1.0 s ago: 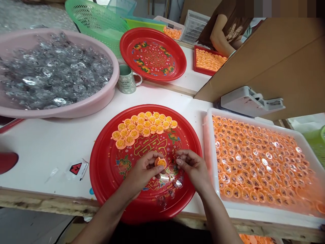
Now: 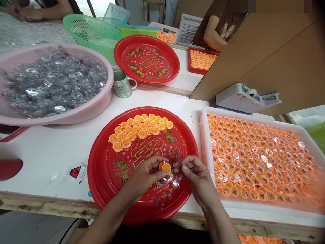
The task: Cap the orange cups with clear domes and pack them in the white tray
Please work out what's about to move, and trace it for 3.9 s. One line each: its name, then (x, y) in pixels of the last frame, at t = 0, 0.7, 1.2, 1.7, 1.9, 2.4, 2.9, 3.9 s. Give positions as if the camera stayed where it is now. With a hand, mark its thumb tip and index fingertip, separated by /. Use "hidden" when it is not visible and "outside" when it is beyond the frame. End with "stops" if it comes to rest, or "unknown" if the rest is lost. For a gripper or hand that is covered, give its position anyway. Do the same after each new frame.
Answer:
orange cup: (166, 168) (168, 168) (168, 169) (172, 173) (174, 175) (176, 177) (175, 175) (178, 171)
clear dome: (177, 167) (177, 173) (174, 177) (173, 176) (174, 177) (176, 179) (175, 178) (177, 174)
left hand: (171, 170)/(169, 163) (171, 171)/(171, 162) (172, 175)/(173, 163) (176, 181)/(181, 167) (177, 180)/(184, 171) (173, 179)/(185, 170) (172, 177)/(182, 169) (176, 175)/(181, 164)
right hand: (182, 167)/(184, 166) (181, 170)/(184, 169) (177, 174)/(181, 176) (175, 174)/(178, 175) (178, 176)/(180, 178) (181, 177)/(181, 183) (181, 177)/(181, 183) (179, 181)/(182, 174)

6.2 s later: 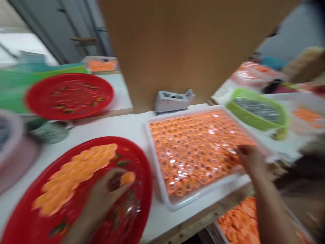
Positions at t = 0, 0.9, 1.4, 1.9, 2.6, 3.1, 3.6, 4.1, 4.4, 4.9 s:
orange cup: hidden (101, 231) (89, 216) (95, 217) (95, 216) (99, 217) (104, 214) (104, 215) (102, 217) (103, 219)
clear dome: hidden hidden hidden hidden (118, 200) (106, 212) (105, 219) (106, 218) (103, 220) (104, 221)
right hand: (231, 149)/(232, 152) (112, 216)/(113, 214) (131, 204)/(126, 210) (138, 189)/(136, 192) (120, 200)/(121, 198) (107, 213)/(111, 204) (107, 215)/(111, 213) (114, 213)/(109, 216) (115, 213)/(107, 218) (119, 216)/(104, 220)

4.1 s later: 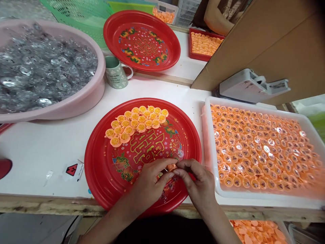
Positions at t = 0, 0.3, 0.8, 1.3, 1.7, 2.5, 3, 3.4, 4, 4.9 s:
orange cup: (172, 167) (173, 167) (173, 169) (177, 172) (175, 169) (176, 173) (175, 174) (175, 174) (174, 175) (176, 173)
clear dome: (172, 169) (174, 170) (173, 171) (177, 174) (176, 172) (177, 175) stops
left hand: (174, 172)/(179, 163) (174, 173)/(178, 163) (175, 174)/(181, 164) (177, 176)/(184, 169) (178, 176)/(181, 166) (181, 176)/(183, 170) (181, 176)/(183, 174) (182, 178)/(184, 175) (180, 177)/(180, 181) (179, 180)/(182, 162)
right hand: (178, 168)/(177, 169) (183, 170)/(179, 171) (185, 173)/(177, 171) (187, 178)/(181, 174) (183, 176)/(182, 172) (185, 176)/(181, 175) (186, 174)/(180, 174) (186, 175)/(180, 175) (186, 176)/(179, 176) (182, 172)/(180, 174)

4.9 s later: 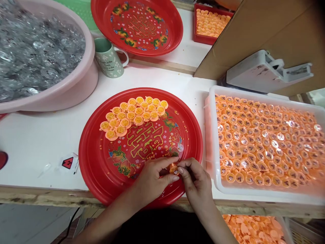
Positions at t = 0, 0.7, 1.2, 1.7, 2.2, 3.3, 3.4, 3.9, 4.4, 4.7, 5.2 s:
clear dome: (175, 171) (174, 170) (175, 168) (177, 167) (176, 169) (176, 167) (176, 167) (177, 169) (180, 167) (175, 165) (173, 165)
left hand: (177, 176)/(181, 157) (176, 170)/(183, 163) (177, 171)/(180, 157) (176, 169)/(183, 155) (176, 169)/(182, 158) (179, 170)/(180, 155) (178, 170)/(179, 154) (179, 170)/(182, 158) (180, 173)/(178, 152) (180, 170)/(178, 153) (177, 168)/(176, 153)
right hand: (180, 167)/(178, 170) (182, 169)/(178, 172) (180, 168)/(180, 170) (182, 168)/(180, 169) (181, 167)/(182, 168) (181, 168)/(182, 168) (181, 169)/(182, 169) (182, 170)/(182, 169) (183, 166)/(185, 167) (177, 164)/(181, 167) (179, 165)/(181, 166)

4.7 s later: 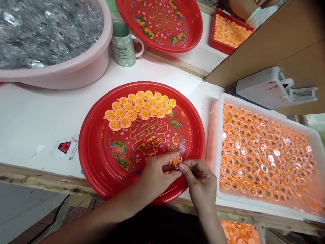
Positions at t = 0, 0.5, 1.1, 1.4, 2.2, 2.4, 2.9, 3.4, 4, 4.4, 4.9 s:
orange cup: (177, 161) (176, 161) (177, 164) (177, 160) (215, 160) (311, 176) hidden hidden hidden hidden hidden
clear dome: (178, 164) (177, 164) (177, 167) (177, 163) (214, 163) (311, 176) hidden hidden hidden hidden hidden
orange cup: (168, 108) (168, 108) (168, 108) (168, 108) hidden hidden hidden (169, 105) (166, 147) (169, 149) (177, 166)
clear dome: hidden hidden hidden hidden hidden hidden hidden hidden hidden (179, 154) (178, 169)
left hand: (183, 170)/(182, 153) (180, 168)/(181, 153) (179, 170)/(185, 160) (180, 163)/(181, 154) unknown
right hand: (181, 164)/(183, 167) (183, 164)/(184, 166) (182, 169)/(184, 168) (184, 164)/(185, 161) (215, 167)/(217, 162) (318, 181)/(311, 177) unknown

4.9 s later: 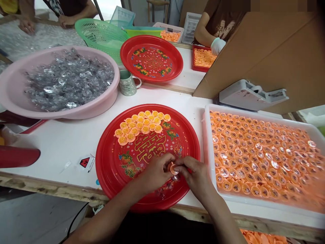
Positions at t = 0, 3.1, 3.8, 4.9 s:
orange cup: (158, 129) (166, 147) (159, 167) (161, 164)
left hand: (177, 170)/(179, 167) (166, 149)/(169, 145) (163, 173)/(164, 164) (161, 160)/(163, 157)
right hand: (178, 166)/(175, 167) (220, 171)/(217, 166) (184, 160)/(182, 160) (178, 172)/(173, 175)

